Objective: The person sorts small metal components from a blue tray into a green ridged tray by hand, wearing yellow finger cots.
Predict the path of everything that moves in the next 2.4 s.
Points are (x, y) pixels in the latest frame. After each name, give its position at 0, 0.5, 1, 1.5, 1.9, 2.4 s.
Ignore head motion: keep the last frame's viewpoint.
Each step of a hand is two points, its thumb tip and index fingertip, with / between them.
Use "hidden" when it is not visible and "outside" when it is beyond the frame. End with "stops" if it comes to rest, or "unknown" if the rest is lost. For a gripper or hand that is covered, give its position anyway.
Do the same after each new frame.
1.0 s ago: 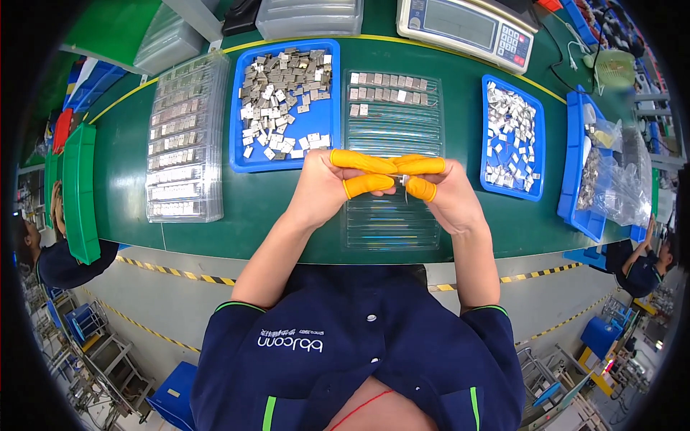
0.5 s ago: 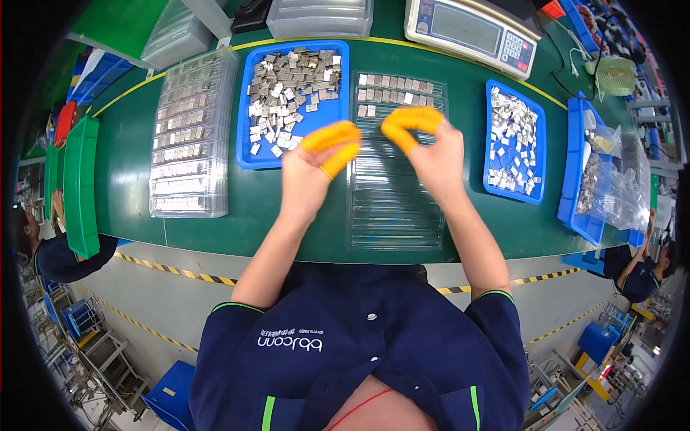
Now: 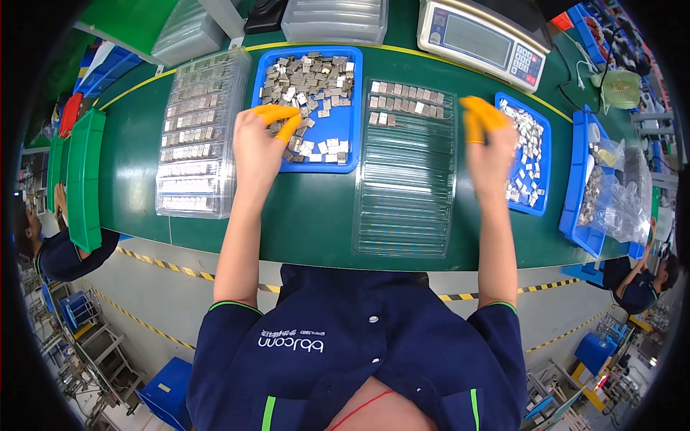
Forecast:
small grey metal shell: hidden hidden (334, 115) (404, 157) (405, 173) (402, 194)
small white connector insert: hidden (505, 163) (525, 161) (413, 156) (411, 174) (406, 194)
left hand: (293, 119)/(286, 107) (321, 115)/(316, 102) (330, 113)/(334, 108) (390, 166)/(391, 150) (390, 174)/(395, 162) (390, 188)/(397, 177)
right hand: (471, 123)/(472, 107) (510, 166)/(518, 157) (527, 158)/(532, 154) (425, 165)/(427, 149) (422, 181)/(419, 167) (406, 194)/(400, 181)

